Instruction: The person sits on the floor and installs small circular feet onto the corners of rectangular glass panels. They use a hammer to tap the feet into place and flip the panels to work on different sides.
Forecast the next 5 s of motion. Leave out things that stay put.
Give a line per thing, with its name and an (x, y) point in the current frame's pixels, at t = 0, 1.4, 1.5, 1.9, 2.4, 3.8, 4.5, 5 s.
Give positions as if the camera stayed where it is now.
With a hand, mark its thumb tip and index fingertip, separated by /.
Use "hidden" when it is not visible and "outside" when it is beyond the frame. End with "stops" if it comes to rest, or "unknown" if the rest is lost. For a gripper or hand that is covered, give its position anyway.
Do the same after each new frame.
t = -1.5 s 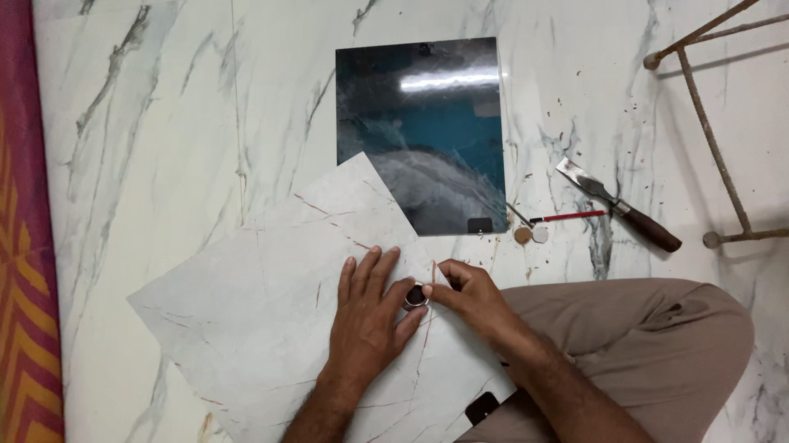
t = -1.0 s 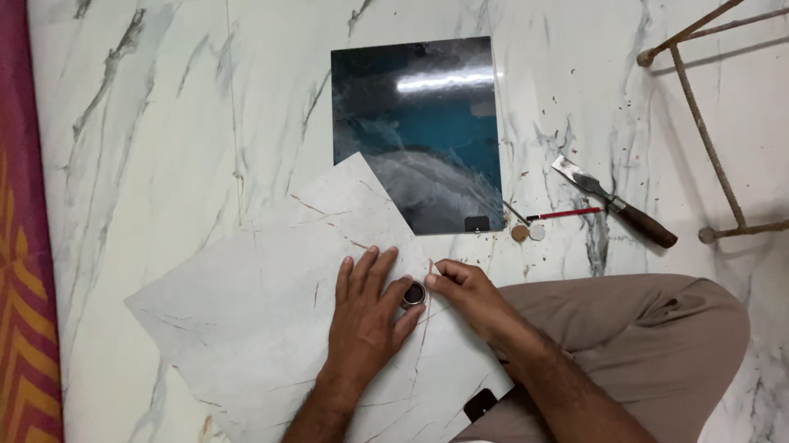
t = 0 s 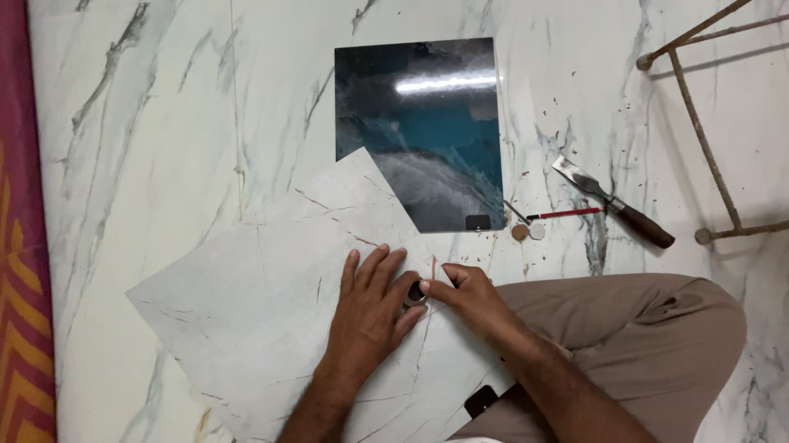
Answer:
white marble-patterned panel: (318, 330) (328, 342) (327, 343) (333, 317) (339, 309) (346, 298) stops
dark round fitting with metal rim: (415, 292) (342, 164) (350, 150) (372, 143) hidden hidden hidden hidden
thin metal nail: (515, 212) (520, 203) (497, 241) (409, 276) (406, 268) (422, 260) (432, 271) (431, 263)
left hand: (422, 311)/(412, 275) (346, 163)/(345, 161) (351, 143)/(347, 150) (366, 143)/(363, 142) (372, 140)/(371, 142) (375, 137)/(377, 131) stops
right hand: (426, 280)/(421, 286) (523, 213)/(530, 213) (508, 231)/(505, 226) (437, 281)/(433, 269) (439, 274)/(429, 263) (446, 271)/(447, 264) (452, 273)/(458, 275) (451, 272)/(457, 272)

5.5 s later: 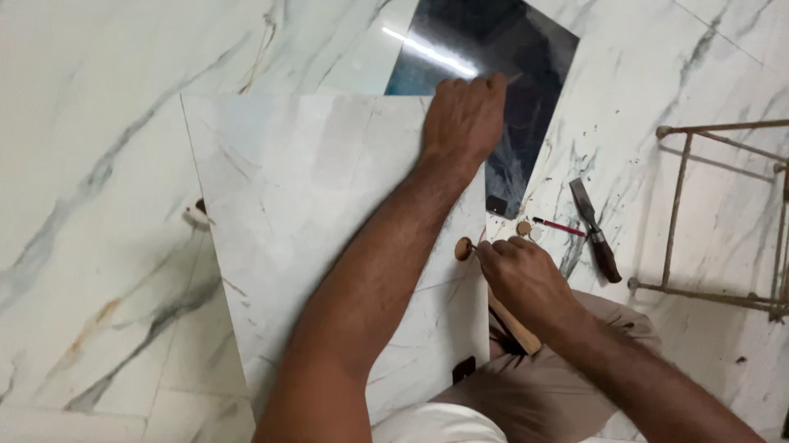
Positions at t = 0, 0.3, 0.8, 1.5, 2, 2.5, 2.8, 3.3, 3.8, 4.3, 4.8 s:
white marble-patterned panel: (345, 242) (343, 243) (342, 254) (304, 264) (371, 267) (362, 264) (361, 265) (368, 261) (404, 273) (418, 280) (415, 285)
dark round fitting with metal rim: hidden hidden hidden (483, 207) (464, 263) (459, 262) (458, 261) (460, 258) (482, 270) (482, 276) (478, 276)
thin metal nail: (475, 247) (467, 260) (466, 266) (483, 218) (532, 245) stops
left hand: (488, 101)/(489, 94) (484, 102)/(486, 89) (482, 106)/(482, 101) (489, 204)/(481, 196) (476, 271)/(484, 241) (464, 285)/(473, 246) (461, 280)/(467, 243) (463, 281)/(471, 241) (473, 293)/(486, 256) (472, 300)/(487, 262) (468, 301)/(484, 262)
right hand: (496, 266)/(487, 257) (474, 265)/(480, 275) (473, 275)/(475, 274) (486, 229)/(478, 221) (468, 266)/(453, 239) (464, 262)/(449, 246) (463, 259)/(447, 245) (468, 251)/(445, 247) (497, 270)/(470, 262) (500, 282)/(475, 252) (495, 273)/(470, 252)

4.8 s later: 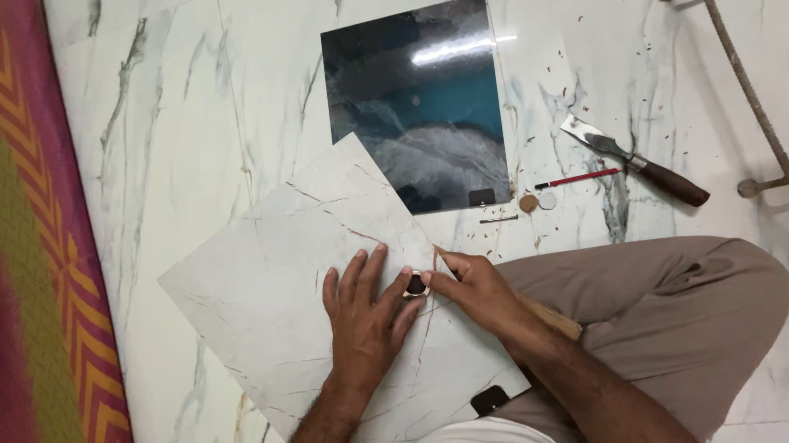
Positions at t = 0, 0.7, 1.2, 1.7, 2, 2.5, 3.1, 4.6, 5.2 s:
white marble-patterned panel: (335, 320) (332, 323) (329, 321) (323, 315) (319, 310) (502, 152) (619, 98) (438, 70) (426, 74)
dark round fitting with metal rim: (415, 283) (415, 283) (372, 287) (355, 284) (349, 283) (336, 234) hidden (351, 177) (351, 177)
thin metal nail: (498, 219) (498, 219) (498, 219) (498, 219) (498, 219) (498, 219) (498, 219) (498, 219) (491, 204)
left hand: (421, 307)/(407, 271) (420, 303)/(408, 276) (347, 281)/(358, 281) (336, 282)/(345, 278) (328, 278)/(337, 275) (310, 226)/(321, 222) (505, 112)/(504, 120) (390, 130)/(392, 137) (445, 181)/(438, 148)
right hand: (423, 275)/(410, 261) (444, 262)/(420, 267) (440, 259)/(419, 263) (405, 275)/(414, 270) (418, 284)/(421, 263) (615, 172)/(596, 178) (756, 141)/(732, 125) (566, 161)/(570, 159) (510, 205)/(505, 197)

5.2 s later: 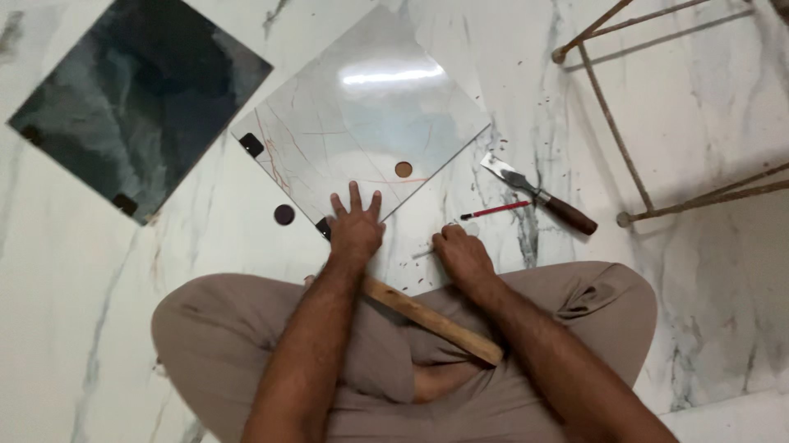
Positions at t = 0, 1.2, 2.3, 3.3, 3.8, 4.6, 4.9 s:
thin metal nail: (427, 252) (382, 149) (400, 158) (399, 163) (398, 163) hidden hidden
wooden-handled hammer: (417, 313) (445, 281) (469, 191) (476, 199) (472, 196) (475, 200) (478, 202)
left hand: (382, 226)/(376, 194) (389, 159)/(391, 157) (395, 169)/(396, 161) stops
right hand: (442, 251)/(438, 243) (459, 312)/(452, 288) (465, 205)/(467, 173) (468, 205)/(470, 175) stops

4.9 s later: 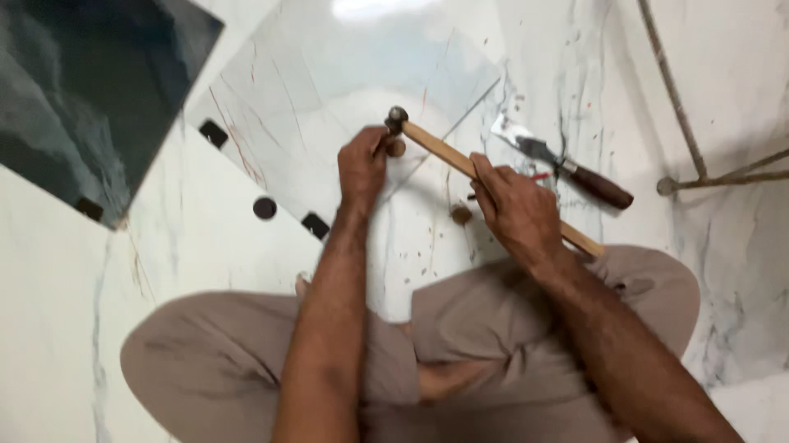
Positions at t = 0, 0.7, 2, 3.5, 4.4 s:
wooden-handled hammer: (483, 178) (490, 175) (485, 176) (502, 185) (492, 186)
left hand: (386, 138)/(388, 129) (386, 137)/(391, 127) (390, 142)/(396, 139) (393, 145)/(399, 139) (390, 151)/(396, 147)

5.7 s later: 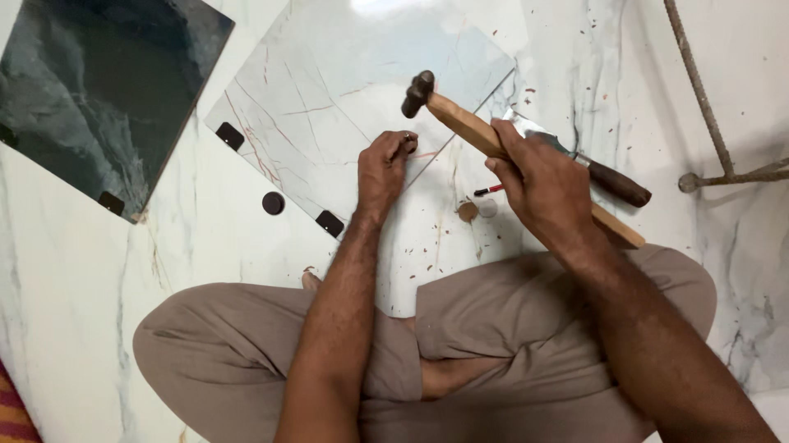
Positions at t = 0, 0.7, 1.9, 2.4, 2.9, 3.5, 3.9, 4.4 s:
wooden-handled hammer: (515, 158) (502, 172) (502, 178) (509, 181) (511, 184) (503, 180) (513, 183) (510, 190)
left hand: (404, 145)/(413, 137) (406, 144)/(406, 141) (404, 146)/(405, 142) (395, 148)/(405, 141) (404, 152)/(404, 146) (407, 148)/(398, 156) (407, 148)/(402, 148) (400, 154)/(398, 154)
right hand: (487, 162)/(497, 120) (479, 178)/(478, 139) (476, 182)/(478, 144) (479, 179)/(478, 142) (478, 183)/(477, 150) (477, 185)/(475, 148) (475, 185)/(474, 149) (476, 187)/(474, 157)

